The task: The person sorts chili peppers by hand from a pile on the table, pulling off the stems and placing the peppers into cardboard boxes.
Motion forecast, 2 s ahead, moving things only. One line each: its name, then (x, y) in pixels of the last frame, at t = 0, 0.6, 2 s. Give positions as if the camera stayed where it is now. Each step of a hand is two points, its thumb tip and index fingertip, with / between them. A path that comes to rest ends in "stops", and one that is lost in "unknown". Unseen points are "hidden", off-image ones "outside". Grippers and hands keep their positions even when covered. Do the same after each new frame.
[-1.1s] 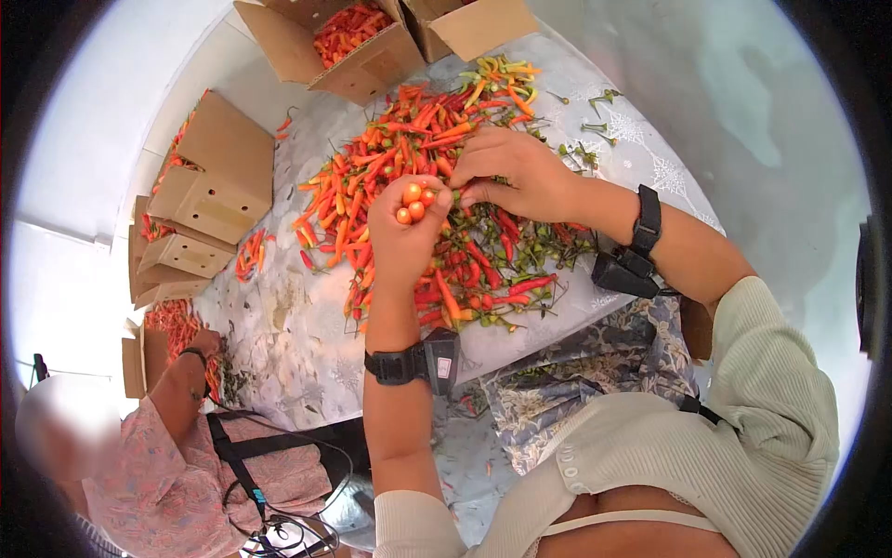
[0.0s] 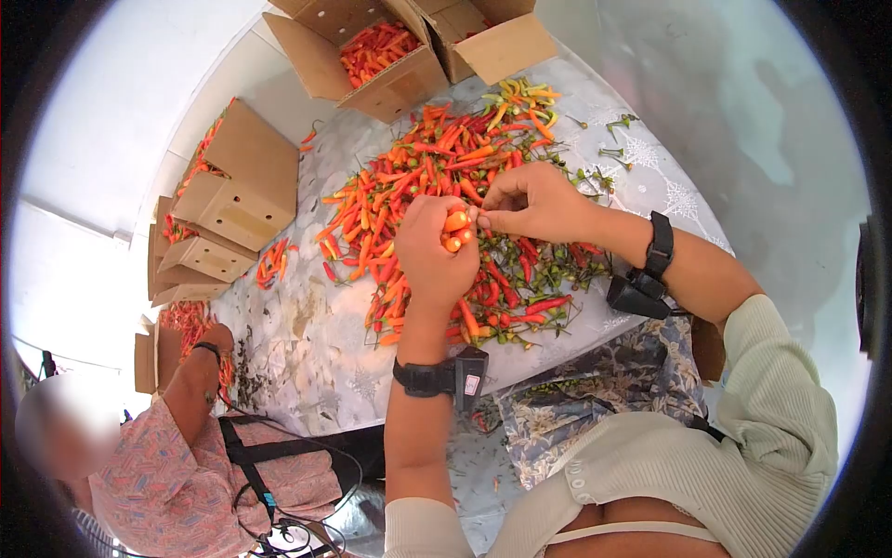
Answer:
bunch of orange chili peppers: (456, 230) (434, 218) (440, 222)
single orange-red chili pepper: hidden (481, 183) (464, 208)
left hand: (472, 213)/(459, 206) (473, 198)/(444, 195) (475, 207)/(466, 205)
right hand: (481, 221)/(495, 217) (484, 185)/(482, 183) (485, 210)/(483, 205)

